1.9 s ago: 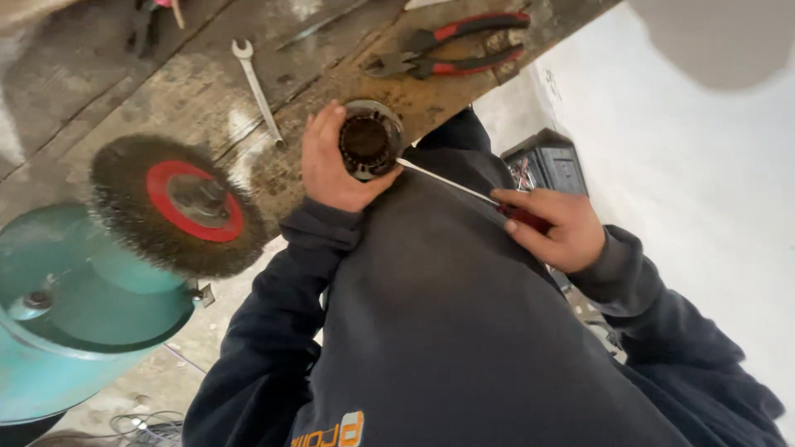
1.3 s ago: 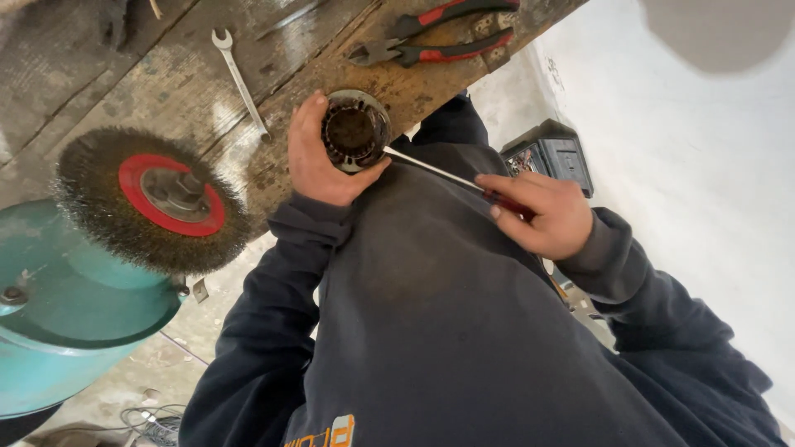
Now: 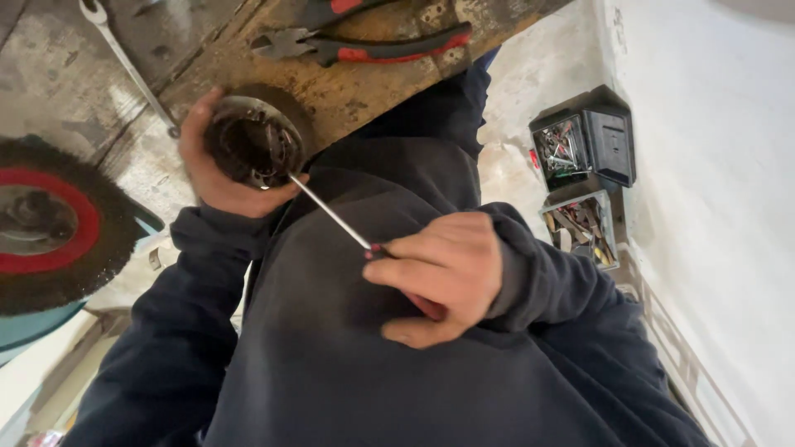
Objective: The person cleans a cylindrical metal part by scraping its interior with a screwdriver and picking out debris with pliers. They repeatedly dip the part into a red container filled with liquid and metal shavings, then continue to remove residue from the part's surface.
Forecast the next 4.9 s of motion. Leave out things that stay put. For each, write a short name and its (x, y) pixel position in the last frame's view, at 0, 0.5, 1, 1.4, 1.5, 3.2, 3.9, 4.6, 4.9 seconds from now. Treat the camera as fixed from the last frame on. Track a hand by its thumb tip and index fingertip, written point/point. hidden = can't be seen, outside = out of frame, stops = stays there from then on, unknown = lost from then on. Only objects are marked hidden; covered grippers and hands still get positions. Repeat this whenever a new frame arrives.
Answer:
cylindrical metal motor stator: (257, 139) (263, 150) (267, 146) (264, 146) (267, 148) (253, 141) (242, 134) (256, 118) (216, 150)
red-handled screwdriver: (370, 250) (345, 254) (162, 324) hidden hidden outside outside stops
red and black cutting pliers: (340, 36) (340, 36) (340, 36) (340, 36) (340, 36) (340, 36) (340, 36) (441, 89) (411, 103)
left hand: (300, 174)/(201, 108) (303, 179)/(206, 122) (308, 171)/(220, 118) (306, 170)/(218, 110) (305, 168)/(215, 109) (312, 159)/(207, 141) (252, 134)/(191, 107) (309, 147)/(196, 75) (289, 205)/(254, 198)
right hand: (389, 323)/(375, 267) (406, 277)/(390, 248) (268, 288)/(275, 265) (163, 319)/(237, 293) (128, 303)/(215, 282) outside outside (486, 144)/(453, 98) (436, 138)/(415, 109)

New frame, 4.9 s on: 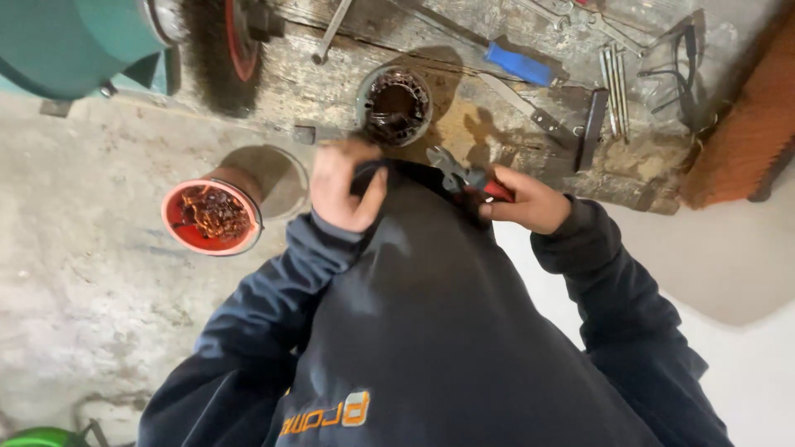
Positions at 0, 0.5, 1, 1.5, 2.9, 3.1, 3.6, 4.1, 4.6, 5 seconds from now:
cylindrical metal motor stator: (394, 106) (394, 106) (394, 106) (394, 106) (413, 147) (417, 145) (426, 135) (430, 130) (434, 131) (433, 124)
red and black cutting pliers: (475, 183) (460, 166) (470, 159) (462, 153) (408, 190) (411, 193) (426, 196) (425, 193) (431, 197) (437, 182)
left hand: (382, 174)/(375, 150) (449, 168)/(446, 174) (454, 148)/(462, 166) (450, 143)/(453, 164) (456, 115)/(447, 110) (458, 113)/(445, 109) (460, 105)/(450, 99) (455, 100)/(448, 88) (470, 98)/(457, 87) (470, 77)/(459, 70)
right hand: (484, 209)/(467, 186) (492, 181)/(470, 172) (523, 168)/(467, 168) (510, 180)/(459, 192) (403, 211)/(423, 182) (409, 219)/(428, 184) (458, 238)/(408, 217) (458, 229)/(404, 219) (438, 235)/(449, 183) (437, 238)/(413, 191)

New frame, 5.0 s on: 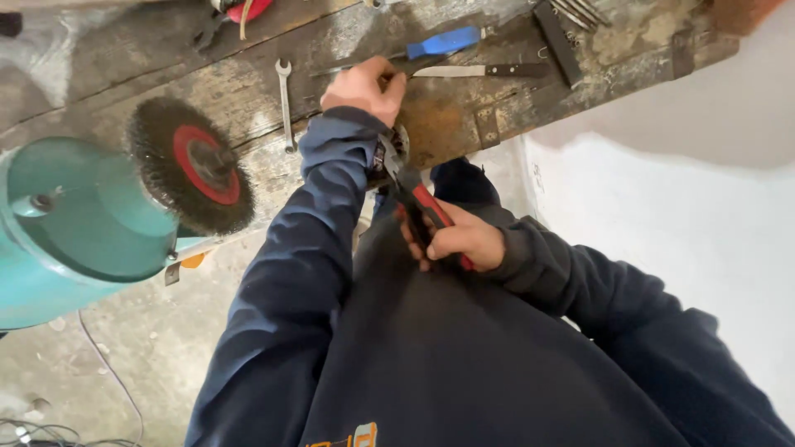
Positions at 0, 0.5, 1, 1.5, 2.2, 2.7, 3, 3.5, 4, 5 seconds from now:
cylindrical metal motor stator: (391, 147) (373, 174) (389, 155) (357, 175) (384, 167) (403, 168) (403, 168) (403, 168) (424, 165) (422, 161)
red and black cutting pliers: (416, 199) (421, 199) (407, 193) (500, 222) (454, 229) (456, 217) (452, 217) (461, 223) (454, 209) (447, 212)
left hand: (404, 80)/(395, 79) (383, 213)/(351, 143) (354, 166)/(369, 147) (361, 205)/(352, 122) (385, 177)/(360, 129) (406, 184)/(387, 190) (391, 197)/(393, 206) (423, 117)/(414, 108) (442, 118)/(432, 122) (439, 120)/(425, 125)
right hand: (438, 252)/(401, 218) (468, 239)/(419, 220) (437, 201)/(395, 218) (510, 275)/(477, 234) (482, 260)/(435, 240) (493, 246)/(432, 231) (491, 239)/(431, 228) (485, 236)/(441, 242) (460, 235)/(461, 201) (462, 248)/(431, 234)

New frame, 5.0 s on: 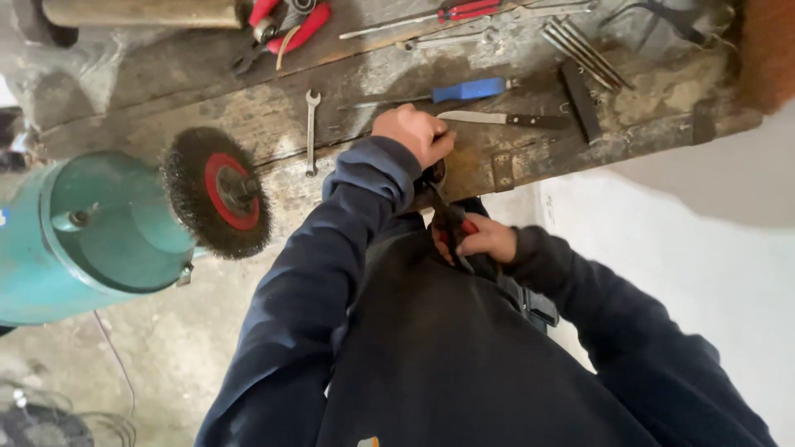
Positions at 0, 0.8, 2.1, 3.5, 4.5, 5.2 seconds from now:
cylindrical metal motor stator: (432, 171) (346, 162) stops
red and black cutting pliers: (452, 221) (449, 270) (459, 109) (401, 215) stops
bundle of dark copper wire: hidden (395, 267) (358, 339) (431, 306) hidden (369, 340)
left hand: (451, 135)/(438, 139) (336, 245)/(347, 211) (372, 341)/(360, 329) (435, 331)/(420, 322) (386, 348)/(380, 348) (384, 357)/(362, 336)
right hand: (463, 256)/(435, 242) (464, 284)/(440, 247) (459, 127)/(453, 86) (436, 313)/(439, 291) (422, 346)/(414, 339) (386, 322)/(345, 323)

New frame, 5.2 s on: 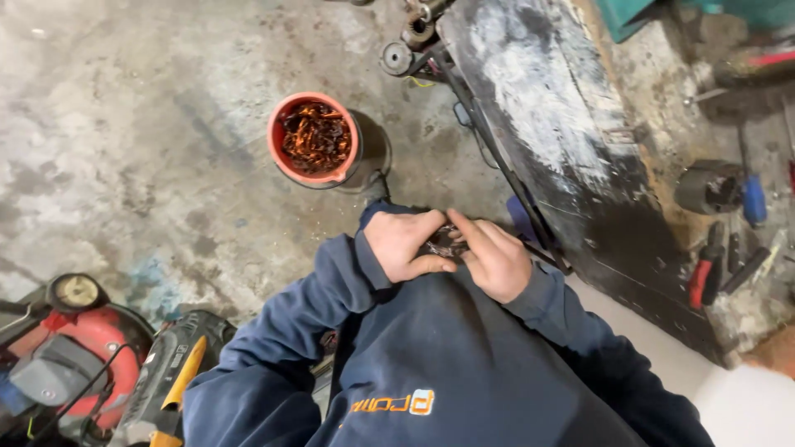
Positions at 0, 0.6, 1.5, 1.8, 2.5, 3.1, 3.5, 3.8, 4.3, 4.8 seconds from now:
cylindrical metal motor stator: (709, 187) (709, 187) (709, 187) (709, 187) (709, 187) (658, 130) (627, 139) (610, 138) (609, 132) (610, 132)
bundle of dark copper wire: (445, 242) (439, 253) (315, 110) hidden hidden hidden hidden hidden hidden hidden
left hand: (452, 271)/(439, 232) (441, 272)/(421, 252) (323, 123)/(310, 104) (337, 141)/(332, 129) (349, 126)/(347, 111) (535, 160)/(609, 88) (533, 170)/(610, 117) (528, 168)/(602, 112) stops
right hand: (468, 248)/(454, 209) (444, 267)/(450, 248) (460, 206)/(460, 189) (459, 204)/(462, 188) (512, 194)/(524, 191) (575, 164)/(577, 172) (562, 148)/(568, 173) (562, 153)/(567, 171) (557, 148)/(568, 172) (557, 140)/(558, 164)

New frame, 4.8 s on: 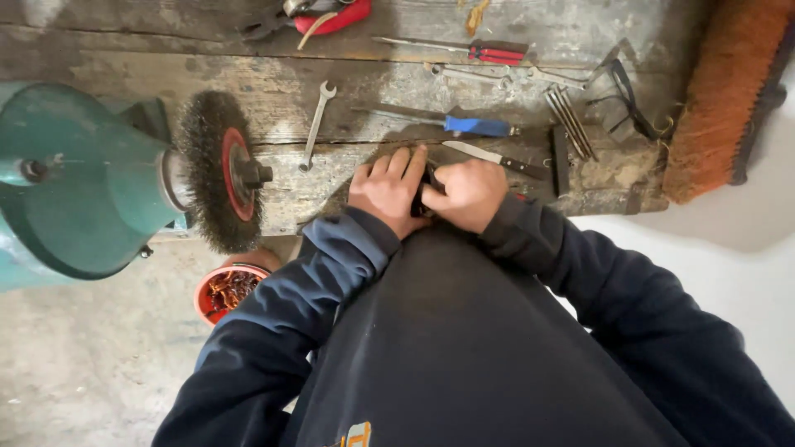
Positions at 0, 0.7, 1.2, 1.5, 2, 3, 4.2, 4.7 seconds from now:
cylindrical metal motor stator: (424, 192) (424, 180) (416, 176) (413, 178) (420, 179) (420, 189) (429, 176) (427, 177)
red and black cutting pliers: hidden (513, 187) (526, 187) (515, 201) (503, 223) (441, 242) (519, 168) (506, 163)
left hand: (426, 223)/(423, 145) (426, 208)/(432, 136) (414, 210)/(438, 134) (414, 217)/(417, 136) (415, 216)/(423, 139) (408, 217)/(407, 153) (449, 218)/(406, 136) (453, 208)/(401, 140)
right hand: (423, 190)/(448, 194) (512, 187)/(530, 179) (521, 196)/(534, 160) (521, 223)/(530, 182) (511, 239)/(511, 207) (446, 258)/(450, 229) (545, 177)/(530, 124) (522, 154)/(506, 122)

